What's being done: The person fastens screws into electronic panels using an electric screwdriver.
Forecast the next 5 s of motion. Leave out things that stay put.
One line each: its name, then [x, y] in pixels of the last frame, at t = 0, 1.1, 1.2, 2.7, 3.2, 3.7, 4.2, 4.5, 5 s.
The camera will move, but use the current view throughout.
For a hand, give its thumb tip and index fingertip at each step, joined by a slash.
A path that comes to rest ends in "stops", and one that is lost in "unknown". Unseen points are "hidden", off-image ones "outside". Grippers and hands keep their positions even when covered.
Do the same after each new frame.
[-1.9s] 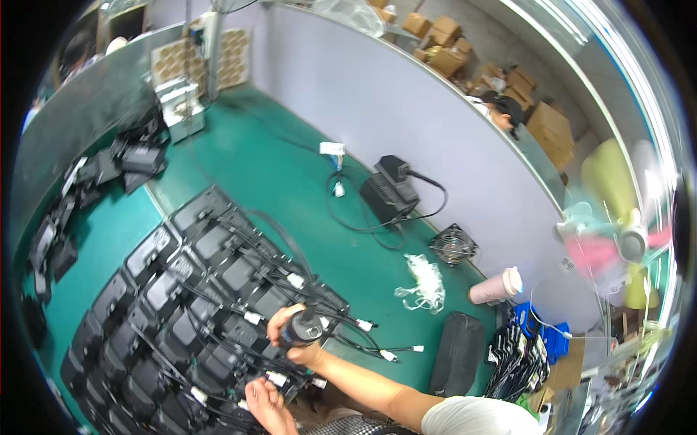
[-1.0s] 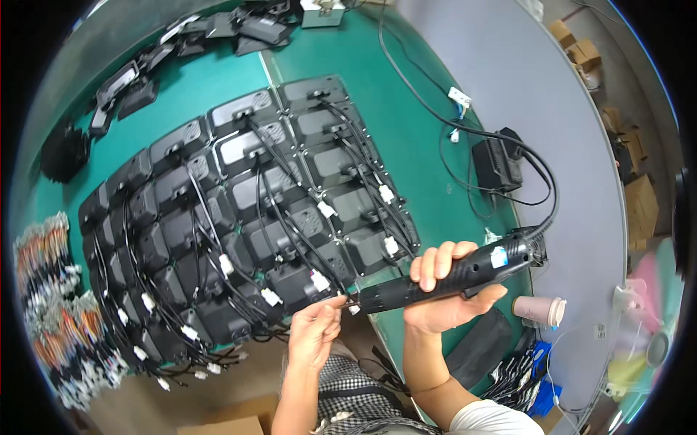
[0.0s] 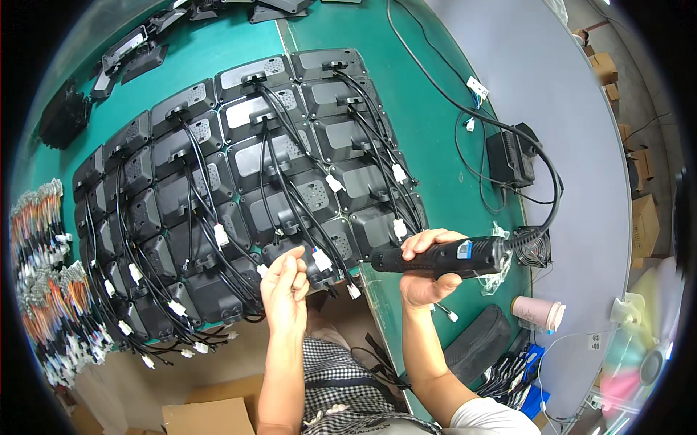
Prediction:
black electric screwdriver: [438, 258] [404, 263] [396, 265] [286, 231] [339, 288] [330, 290] [310, 313] [313, 315] [354, 257]
handful of small silver screws: hidden [280, 301] [278, 302] [248, 340] [252, 320] [294, 332] [287, 329] [282, 326] [274, 322]
left hand: [289, 257]/[299, 249] [290, 285]/[298, 282] [287, 288]/[296, 285] [242, 309]/[251, 311] [259, 305]/[271, 307] [278, 307]/[306, 317] [307, 293]/[310, 282] [308, 290]/[310, 274] [261, 293]/[271, 293]
right hand: [459, 285]/[440, 236] [485, 299]/[419, 228] [482, 299]/[410, 229] [286, 258]/[287, 204] [435, 316]/[352, 249] [374, 334]/[335, 259] [305, 357]/[305, 281] [315, 358]/[304, 288] [446, 293]/[368, 217]

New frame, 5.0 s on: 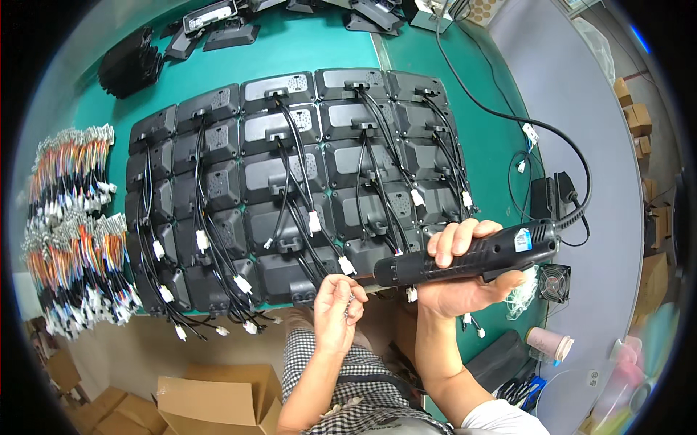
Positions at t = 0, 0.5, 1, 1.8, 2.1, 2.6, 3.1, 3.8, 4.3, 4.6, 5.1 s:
black electric screwdriver: [466, 257] [432, 201] [427, 180] [424, 191] [423, 190] [391, 162] [374, 164] [423, 186] [429, 205] [408, 218] [395, 239]
handful of small silver screws: [348, 310] [294, 258] hidden hidden hidden [304, 262] [288, 242] [293, 236] [303, 248] [296, 278] [277, 274]
left hand: [342, 282]/[350, 284] [307, 227]/[321, 225] [310, 218]/[319, 220] [310, 216]/[321, 227] [315, 218]/[322, 233] [307, 231]/[322, 232] [294, 226]/[303, 230] [313, 225]/[316, 227] [322, 236]/[329, 252] [299, 250]/[316, 258] [282, 246]/[292, 251]
right hand: [524, 286]/[480, 230] [511, 238]/[456, 174] [500, 214]/[445, 155] [497, 221]/[443, 165] [495, 221]/[439, 164] [395, 180]/[397, 147] [363, 182]/[374, 151] [495, 210]/[440, 159] [500, 226]/[447, 180] [426, 246]/[413, 199] [384, 276]/[398, 217]

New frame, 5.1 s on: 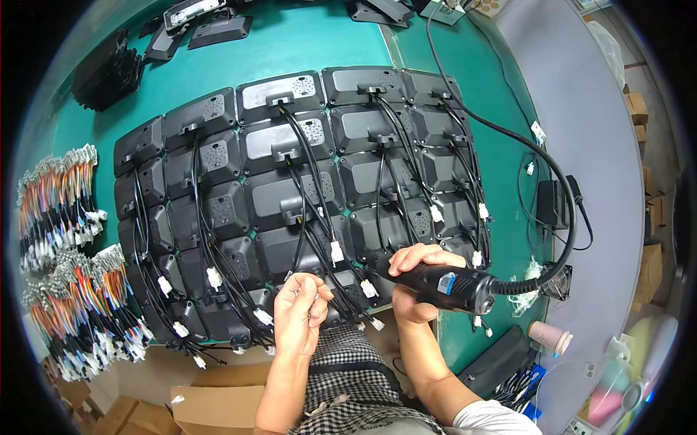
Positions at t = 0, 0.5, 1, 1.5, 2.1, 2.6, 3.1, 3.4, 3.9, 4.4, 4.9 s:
black electric screwdriver: [436, 283] [419, 292] [436, 250] [479, 172] [403, 112] [391, 124] [431, 116] [453, 145] [463, 157] [466, 166] [425, 192]
handful of small silver screws: [305, 308] [297, 294] [301, 291] [309, 223] [292, 214] [271, 203] [288, 205] [300, 204] [308, 206] [325, 232] [281, 238]
left hand: [307, 279]/[318, 282] [312, 281]/[320, 281] [326, 280]/[328, 271] [331, 212]/[335, 221] [297, 185]/[310, 187] [285, 189]/[296, 191] [310, 191]/[315, 190] [321, 189]/[328, 195] [329, 192]/[338, 202] [323, 201]/[342, 224] [287, 201]/[299, 199]
right hand: [429, 324]/[435, 255] [405, 332]/[419, 265] [450, 291]/[433, 230] [556, 208]/[494, 141] [398, 126]/[403, 104] [384, 145]/[392, 112] [476, 134]/[434, 96] [535, 174]/[472, 113] [543, 190]/[487, 128] [529, 203]/[479, 142] [421, 225]/[418, 175]

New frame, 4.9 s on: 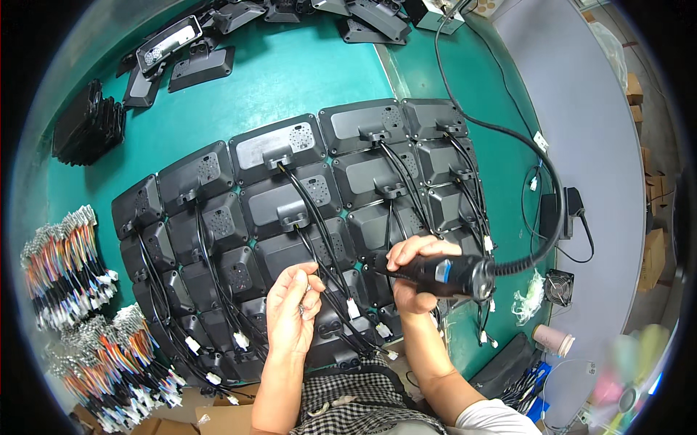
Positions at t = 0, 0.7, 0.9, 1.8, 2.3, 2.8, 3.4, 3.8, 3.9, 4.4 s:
black electric screwdriver: [436, 273] [440, 239] [469, 218] [459, 161] [389, 114] [384, 129] [446, 154] [436, 169] [426, 176] [401, 211]
handful of small silver screws: [302, 309] [300, 283] [297, 272] [322, 256] [276, 237] [280, 233] [297, 222] [312, 257] [307, 264] [287, 264]
left hand: [301, 273]/[312, 268] [314, 270]/[325, 271] [319, 261]/[322, 263] [323, 230]/[338, 246] [292, 222]/[300, 217] [291, 215]/[299, 214] [313, 205]/[324, 206] [302, 221]/[334, 239] [303, 230]/[326, 236] [286, 227]/[295, 229]
right hand: [431, 313]/[428, 247] [451, 264]/[441, 218] [503, 236]/[482, 182] [528, 172]/[470, 122] [375, 123]/[388, 98] [368, 145]/[383, 114] [525, 167]/[461, 123] [468, 193]/[440, 148] [442, 201]/[429, 156] [390, 246]/[399, 185]

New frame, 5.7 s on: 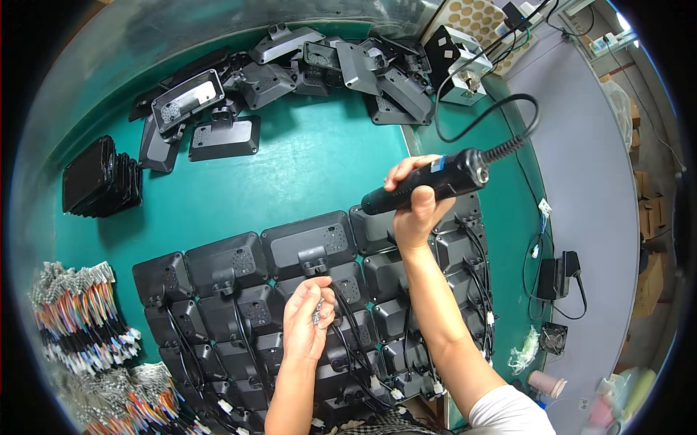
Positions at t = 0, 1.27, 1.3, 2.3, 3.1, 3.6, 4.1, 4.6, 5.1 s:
black electric screwdriver: [427, 183] [454, 253] [454, 255] [431, 247] [443, 253] [442, 249] [441, 206] [400, 181] [395, 181]
handful of small silver screws: [317, 311] [335, 302] [334, 303] [311, 327] [305, 294] [305, 286] [301, 283] [294, 262] [294, 262]
left hand: [316, 286]/[328, 282] [329, 274]/[352, 281] [330, 274]/[353, 282] [314, 296]/[323, 290] [322, 282]/[328, 279] [323, 271]/[331, 273] [295, 254]/[314, 254] [289, 228]/[300, 228] [292, 228]/[303, 229]
right hand: [423, 193]/[421, 162] [522, 264]/[468, 224] [521, 265]/[468, 225] [426, 269]/[432, 222] [500, 267]/[455, 226] [509, 265]/[457, 221] [490, 222]/[449, 180] [384, 192]/[385, 168] [380, 192]/[384, 166]

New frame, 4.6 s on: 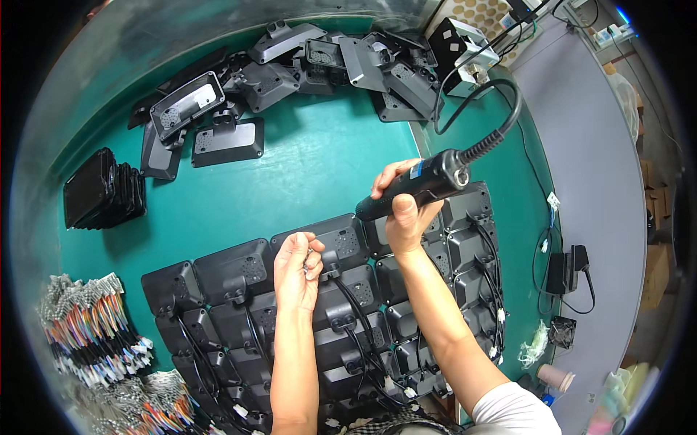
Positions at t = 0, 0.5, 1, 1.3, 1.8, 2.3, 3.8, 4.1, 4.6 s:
black electric screwdriver: [414, 187] [409, 187] [407, 189] [409, 200] [423, 182] [468, 253] [425, 268] [469, 273] [461, 281]
handful of small silver screws: [305, 269] [305, 268] hidden hidden hidden [328, 299] [304, 262] [313, 283] [330, 317]
left hand: [299, 234]/[310, 233] [302, 234]/[313, 233] [308, 236]/[316, 233] [311, 234]/[318, 235] [309, 231]/[317, 235] [331, 259]/[345, 263] [298, 233]/[308, 237] [328, 286]/[334, 284] [312, 291]/[344, 301]
right hand: [398, 201]/[398, 172] [395, 201]/[396, 171] [393, 207]/[398, 170] [397, 219]/[404, 179] [430, 189]/[413, 162] [533, 271]/[484, 222] [416, 293]/[417, 239] [516, 291]/[474, 243] [490, 303]/[461, 253]

